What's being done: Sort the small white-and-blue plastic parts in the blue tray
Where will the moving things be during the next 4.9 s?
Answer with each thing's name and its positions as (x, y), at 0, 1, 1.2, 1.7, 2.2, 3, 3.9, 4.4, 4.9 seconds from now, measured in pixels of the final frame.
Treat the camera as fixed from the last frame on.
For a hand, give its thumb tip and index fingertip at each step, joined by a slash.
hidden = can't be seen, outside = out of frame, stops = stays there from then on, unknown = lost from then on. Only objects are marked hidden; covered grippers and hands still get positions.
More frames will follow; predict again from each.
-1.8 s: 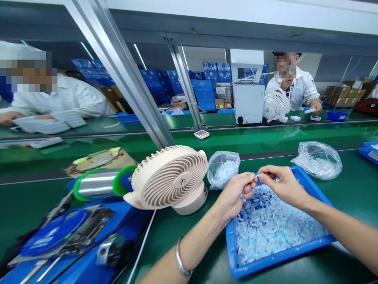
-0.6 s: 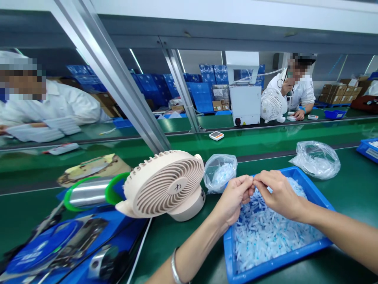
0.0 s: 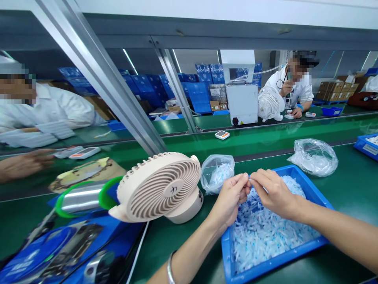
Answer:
left hand: (252, 174)/(249, 187) (251, 173)/(250, 192) (244, 169)/(249, 185) (248, 172)/(249, 184) (247, 180)/(246, 181) (242, 176)/(243, 178) (248, 175)/(247, 185) (250, 181)/(249, 180) (263, 228)/(265, 224)
right hand: (253, 180)/(251, 189) (254, 182)/(253, 191) (254, 178)/(252, 183) (253, 181)/(249, 183) (259, 188)/(258, 194) (255, 201)/(255, 205) (248, 185)/(244, 187) (264, 211)/(264, 218) (279, 196)/(276, 201)

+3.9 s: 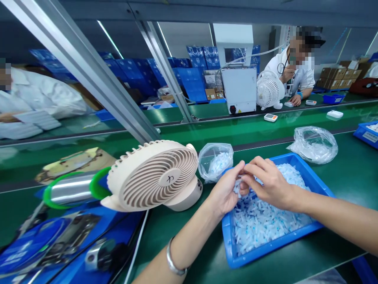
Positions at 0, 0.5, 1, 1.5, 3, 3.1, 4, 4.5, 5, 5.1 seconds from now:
left hand: (247, 163)/(246, 173) (249, 169)/(248, 168) (263, 213)/(264, 210) (259, 190)/(264, 200) (253, 173)/(252, 172) (252, 174)/(252, 171) (252, 166)/(250, 175) (253, 165)/(248, 180) (250, 164)/(249, 174) (251, 166)/(248, 177)
right hand: (247, 173)/(243, 175) (263, 198)/(263, 204) (278, 183)/(275, 188) (263, 176)/(265, 184) (255, 168)/(252, 172) (257, 167)/(251, 171) (252, 168)/(248, 175) (253, 172)/(252, 180) (254, 169)/(252, 175) (254, 169)/(252, 176)

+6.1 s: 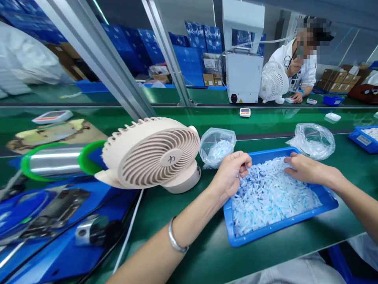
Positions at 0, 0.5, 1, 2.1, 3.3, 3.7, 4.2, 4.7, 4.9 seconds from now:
blue plastic tray: (275, 193) (275, 193) (275, 193) (275, 193) (275, 193) (275, 193) (275, 193) (273, 195) (285, 208)
handful of small white-and-blue plastic parts: (242, 173) (240, 168) (240, 170) hidden hidden hidden (246, 176) (243, 172) (259, 194)
left hand: (252, 161)/(247, 163) (249, 158)/(250, 152) (249, 157)/(251, 153) (247, 194)/(254, 202) (264, 165)/(265, 170) (261, 157)/(261, 161) (259, 162)/(261, 167) (256, 159)/(255, 162) (268, 179)/(268, 182)
right hand: (283, 168)/(284, 169) (280, 181)/(275, 183) (282, 183)/(281, 188) (278, 173)/(277, 179) (262, 148)/(258, 152) (262, 151)/(256, 156) (261, 156)/(254, 157) (267, 145)/(266, 153) (269, 151)/(278, 160)

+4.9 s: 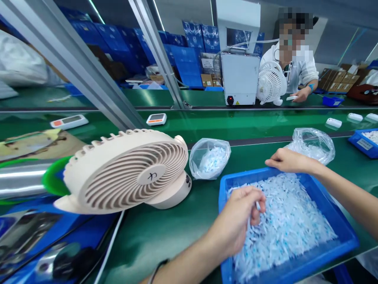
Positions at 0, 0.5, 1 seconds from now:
right hand: (265, 159)/(275, 170) (264, 175)/(266, 174) (248, 173)/(244, 179)

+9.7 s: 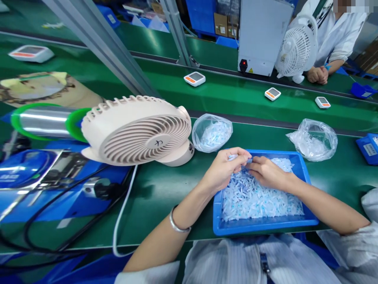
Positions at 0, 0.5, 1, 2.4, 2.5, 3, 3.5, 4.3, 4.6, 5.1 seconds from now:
handful of small white-and-blue plastic parts: (233, 159) (231, 157) (232, 158) (231, 163) (230, 162) (231, 161) (232, 162) (222, 161) stops
left hand: (250, 158)/(250, 159) (249, 156)/(249, 157) (249, 154)/(248, 159) (248, 156)/(244, 172) (249, 154)/(246, 169) (248, 156)/(244, 165) (250, 156)/(243, 171) (232, 151)/(226, 154) (231, 148)/(232, 149) (228, 147)/(232, 150)
right hand: (249, 171)/(244, 171) (240, 181)/(238, 181) (257, 160)/(248, 161) (252, 164)/(248, 167) (252, 164)/(248, 166) (254, 162)/(251, 168) (254, 164)/(247, 169) (265, 181)/(264, 185) (247, 182)/(246, 183) (233, 200)/(232, 201)

